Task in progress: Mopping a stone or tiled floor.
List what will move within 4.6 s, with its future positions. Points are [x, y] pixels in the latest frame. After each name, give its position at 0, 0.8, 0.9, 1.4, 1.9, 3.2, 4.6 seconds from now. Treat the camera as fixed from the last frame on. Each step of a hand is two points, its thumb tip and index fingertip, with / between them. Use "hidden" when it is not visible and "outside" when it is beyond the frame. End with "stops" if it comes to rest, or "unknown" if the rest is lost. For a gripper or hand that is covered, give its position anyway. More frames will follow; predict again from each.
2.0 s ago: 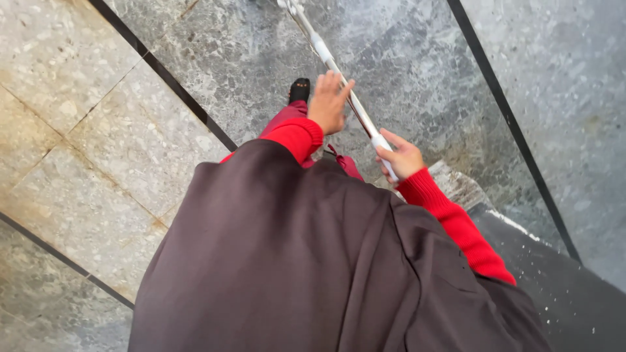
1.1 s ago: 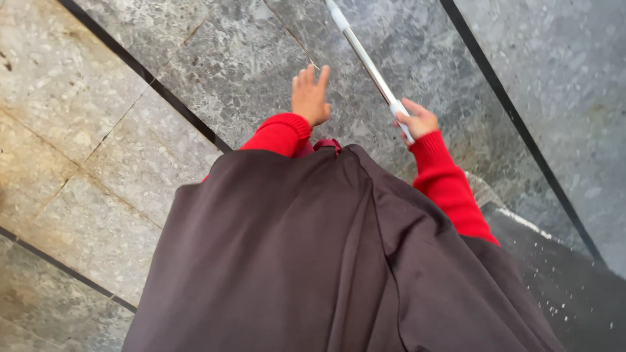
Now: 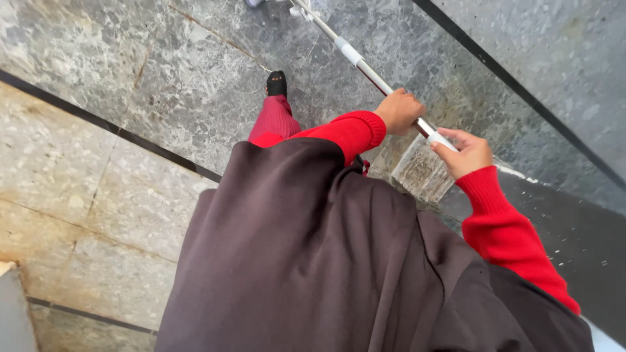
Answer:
sponge mop with a silver and white handle: [352, 55] outside outside [406, 55] [416, 65] [448, 11] [580, 1]
left hand: [410, 124]/[412, 120] [291, 16]/outside [300, 24]/outside [398, 109]/[432, 72] [398, 110]/[427, 77] [444, 100]/[447, 104] [555, 90]/[553, 95]
right hand: [434, 147]/[439, 133] outside outside [457, 160]/[469, 146] [442, 171]/[446, 161] [491, 137]/[493, 129] [592, 122]/[588, 117]

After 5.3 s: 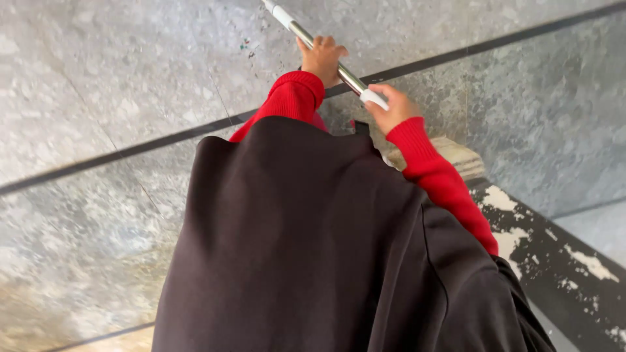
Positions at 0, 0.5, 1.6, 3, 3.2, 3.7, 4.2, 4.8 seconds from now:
sponge mop with a silver and white handle: [291, 25] [400, 61] outside [399, 148] [388, 173] [376, 259] [406, 229] [384, 237]
left hand: [335, 71]/[338, 52] [424, 141]/[425, 143] [314, 77]/[312, 54] [383, 194]/[395, 182] [370, 227]/[387, 215] [355, 304]/[359, 300] [377, 268]/[390, 265] [389, 284]/[391, 275]
right hand: [367, 103]/[372, 85] [468, 209]/[473, 193] outside [392, 228]/[396, 220] [379, 265]/[386, 257] outside/[365, 336] [383, 279]/[389, 269] [417, 321]/[423, 309]

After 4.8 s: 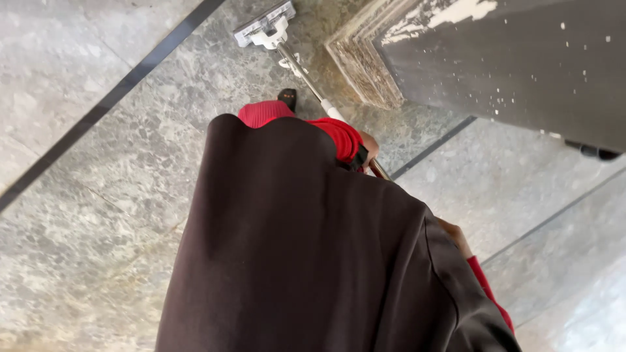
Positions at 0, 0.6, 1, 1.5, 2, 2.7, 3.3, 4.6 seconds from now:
sponge mop with a silver and white handle: [329, 108] [315, 39] [354, 111] [331, 142] [297, 153] [266, 166] [342, 209] [363, 293]
left hand: [364, 168]/[365, 159] [363, 87]/[362, 74] [418, 146]/[417, 138] [381, 177]/[379, 156] [360, 200]/[347, 176] [333, 221]/[310, 208] [394, 229]/[378, 222] [412, 285]/[394, 291]
right hand: [405, 189]/[410, 173] [378, 106]/[379, 91] [407, 149]/[405, 134] [416, 182]/[412, 166] [373, 187]/[369, 171] [335, 184]/[328, 171] [414, 215]/[404, 200] [422, 280]/[409, 270]

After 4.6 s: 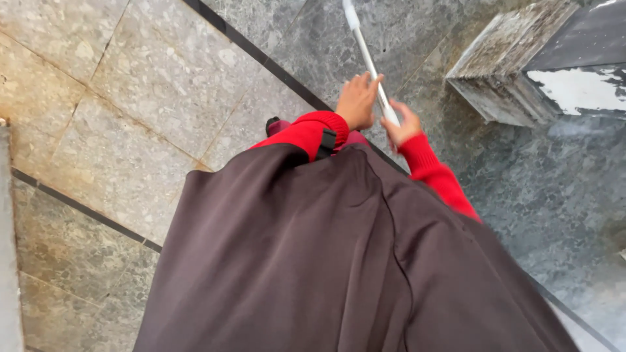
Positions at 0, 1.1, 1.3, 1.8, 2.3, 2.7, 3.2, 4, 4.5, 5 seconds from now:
sponge mop with a silver and white handle: [356, 29] [291, 99] [289, 139] [293, 172] [242, 91] [257, 111] [335, 196] [296, 102] [345, 182] [346, 186]
left hand: [371, 113]/[376, 73] [293, 161]/[292, 127] [308, 186]/[316, 156] [303, 214]/[307, 192] [237, 187]/[231, 163] [242, 181]/[235, 155] [351, 254]/[380, 234] [269, 167]/[272, 138] [331, 223]/[351, 202] [331, 226]/[352, 205]
right hand: [382, 122]/[390, 101] [309, 148]/[317, 127] [332, 214]/[336, 191] [348, 259]/[351, 241] [269, 125]/[271, 109] [293, 153]/[296, 136] [392, 290]/[398, 272] [310, 138]/[316, 125] [380, 273]/[387, 260] [349, 275]/[357, 265]

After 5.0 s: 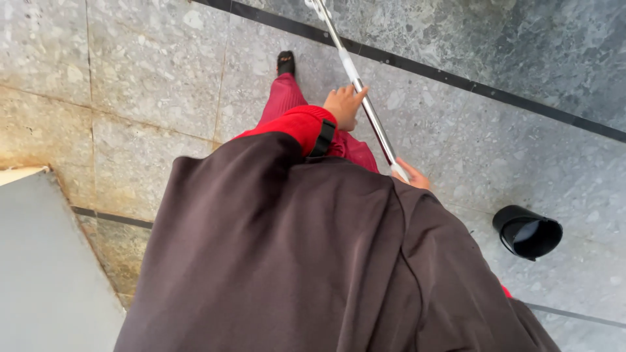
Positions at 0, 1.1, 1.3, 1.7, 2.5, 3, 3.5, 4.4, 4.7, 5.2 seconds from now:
sponge mop with a silver and white handle: [350, 68] [387, 66] [400, 95] outside outside [397, 70] outside [408, 91] [465, 104] [473, 217]
left hand: [352, 124]/[366, 89] [374, 120]/[407, 91] [380, 141]/[418, 116] [369, 99]/[394, 57] [364, 86]/[383, 40] [368, 122]/[391, 88] [333, 50]/[335, 3] [399, 137]/[403, 138] [468, 116]/[465, 113] [512, 218]/[485, 192]
right hand: [392, 171]/[398, 158] [431, 178]/[440, 163] [427, 210]/[435, 193] [409, 108]/[415, 93] [401, 106]/[409, 93] [393, 176]/[403, 166] outside [413, 221]/[422, 190] [490, 254]/[491, 212] [394, 202]/[394, 206]

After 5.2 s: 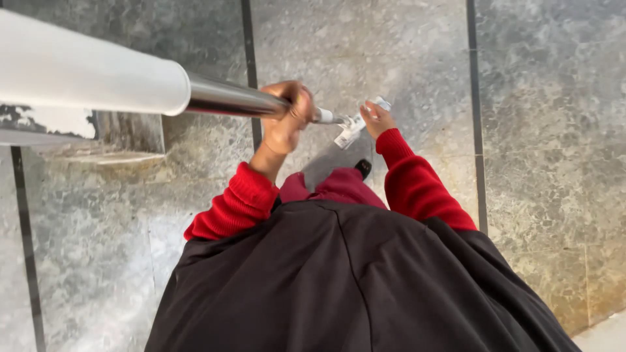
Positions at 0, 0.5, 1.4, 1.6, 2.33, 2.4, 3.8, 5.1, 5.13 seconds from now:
sponge mop with a silver and white handle: [319, 115] [390, 109] [445, 13] outside outside outside outside outside outside
left hand: [304, 92]/[297, 113] [489, 100]/[455, 115] outside outside outside outside outside outside outside
right hand: [361, 107]/[366, 101] [412, 124]/[413, 136] [444, 51]/[436, 59] [448, 18]/[432, 28] outside outside outside outside outside

